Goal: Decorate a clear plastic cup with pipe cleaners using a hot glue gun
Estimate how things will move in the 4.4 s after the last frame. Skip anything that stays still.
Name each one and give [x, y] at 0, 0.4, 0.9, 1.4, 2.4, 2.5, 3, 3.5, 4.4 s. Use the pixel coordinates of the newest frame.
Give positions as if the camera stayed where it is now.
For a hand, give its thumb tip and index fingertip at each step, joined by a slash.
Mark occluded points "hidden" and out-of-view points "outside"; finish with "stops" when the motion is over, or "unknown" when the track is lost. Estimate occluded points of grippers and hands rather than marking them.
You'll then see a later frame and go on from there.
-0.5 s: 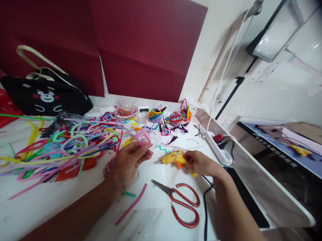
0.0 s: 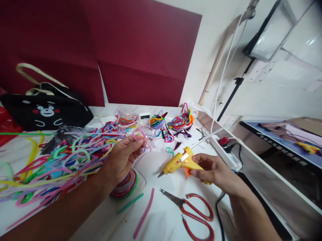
yellow hot glue gun: [181, 162] [193, 156] [189, 151] [185, 158] [182, 161] [182, 161] [182, 165] [183, 164] [181, 167]
small pink pipe cleaner loop: [139, 135] [142, 133] [146, 140] [147, 142] [148, 142] stops
left hand: [145, 141]/[142, 140] [148, 138]/[146, 137] [150, 144]/[149, 144] [152, 145]/[151, 146] [153, 147]/[151, 147] stops
right hand: [190, 172]/[192, 166] [198, 167]/[195, 164] [183, 162]/[182, 160] [180, 168]/[184, 160] [180, 173]/[182, 161] [179, 173]/[181, 162] [180, 176]/[182, 165] [182, 175]/[183, 164] [182, 175]/[182, 166]

